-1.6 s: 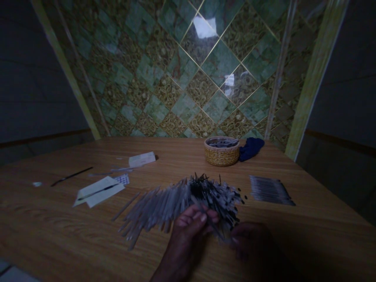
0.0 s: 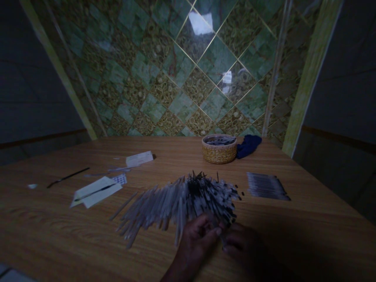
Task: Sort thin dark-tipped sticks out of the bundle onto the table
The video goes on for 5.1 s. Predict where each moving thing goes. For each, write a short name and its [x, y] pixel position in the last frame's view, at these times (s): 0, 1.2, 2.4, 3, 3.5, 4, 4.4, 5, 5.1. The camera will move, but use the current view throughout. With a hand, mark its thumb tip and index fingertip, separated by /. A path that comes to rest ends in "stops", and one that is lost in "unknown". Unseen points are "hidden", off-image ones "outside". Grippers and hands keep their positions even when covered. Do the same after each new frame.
translucent dark-tipped stick: [219, 230] hidden [216, 224] [219, 220] [223, 226] [231, 225] [232, 228] [234, 233] [235, 233]
left hand: [220, 230]/[221, 231] [225, 237]/[230, 243] [215, 228]/[218, 231] [218, 234]/[218, 245] [222, 239]/[222, 248] [224, 241]/[219, 257] [225, 243]/[223, 259] [225, 244]/[218, 261] [226, 244]/[218, 261]
right hand: [226, 249]/[226, 254] [223, 226]/[228, 237] [231, 226]/[228, 232] [235, 232]/[232, 232] [236, 225]/[233, 223] [243, 217]/[244, 215] [245, 219]/[245, 216] [246, 224]/[247, 223] [246, 226]/[247, 225]

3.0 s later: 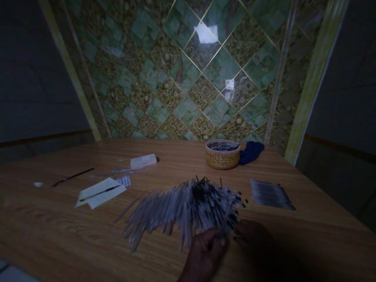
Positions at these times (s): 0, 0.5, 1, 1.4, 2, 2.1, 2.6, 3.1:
translucent dark-tipped stick: [224, 226] [228, 233] [238, 232] [239, 234] [241, 240] [241, 240] [239, 247] [238, 242]
left hand: [224, 240]/[223, 252] [229, 245]/[228, 255] [231, 247]/[226, 264] [232, 249]/[230, 266] [233, 251]/[224, 268] [233, 251]/[225, 268] [231, 253]/[226, 272] [229, 252]/[224, 265]
right hand: [240, 239]/[237, 240] [241, 232]/[238, 230] [250, 224]/[250, 221] [251, 225]/[251, 223] [253, 231]/[254, 231] [252, 233]/[253, 232] [257, 239]/[256, 243] [250, 230]/[253, 236]

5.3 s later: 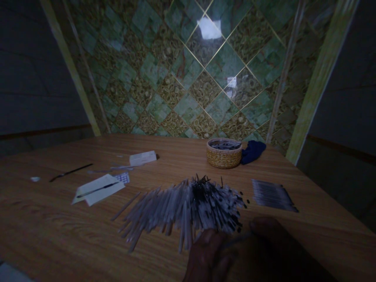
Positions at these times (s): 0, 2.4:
left hand: [228, 251]/[229, 243] [181, 227]/[184, 235]

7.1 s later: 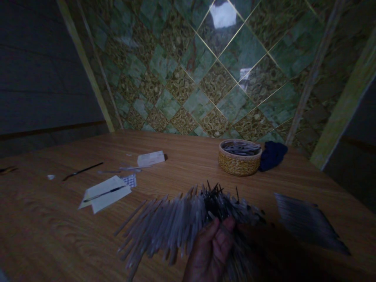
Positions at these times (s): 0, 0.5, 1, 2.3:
translucent dark-tipped stick: [224, 229] [226, 229] [223, 229] [224, 237]
left hand: [221, 222]/[221, 223] [216, 221]/[215, 219] [217, 222]/[216, 223] [219, 222]/[215, 228]

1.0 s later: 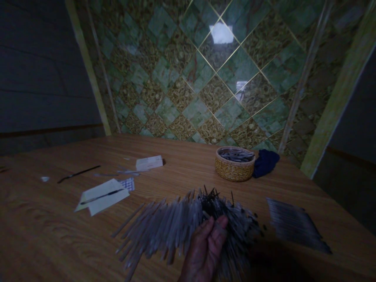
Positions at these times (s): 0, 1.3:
right hand: [248, 250]/[247, 248] [236, 247]/[229, 248]

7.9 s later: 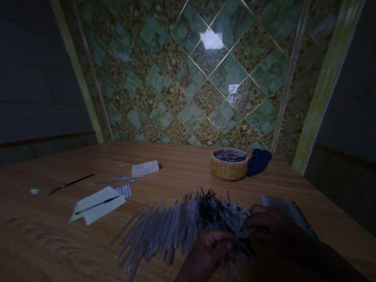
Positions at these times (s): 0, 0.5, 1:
translucent dark-tipped stick: [240, 237] [241, 244] [242, 255]
left hand: [234, 244]/[240, 252] [237, 251]/[241, 264] [241, 264]/[244, 277]

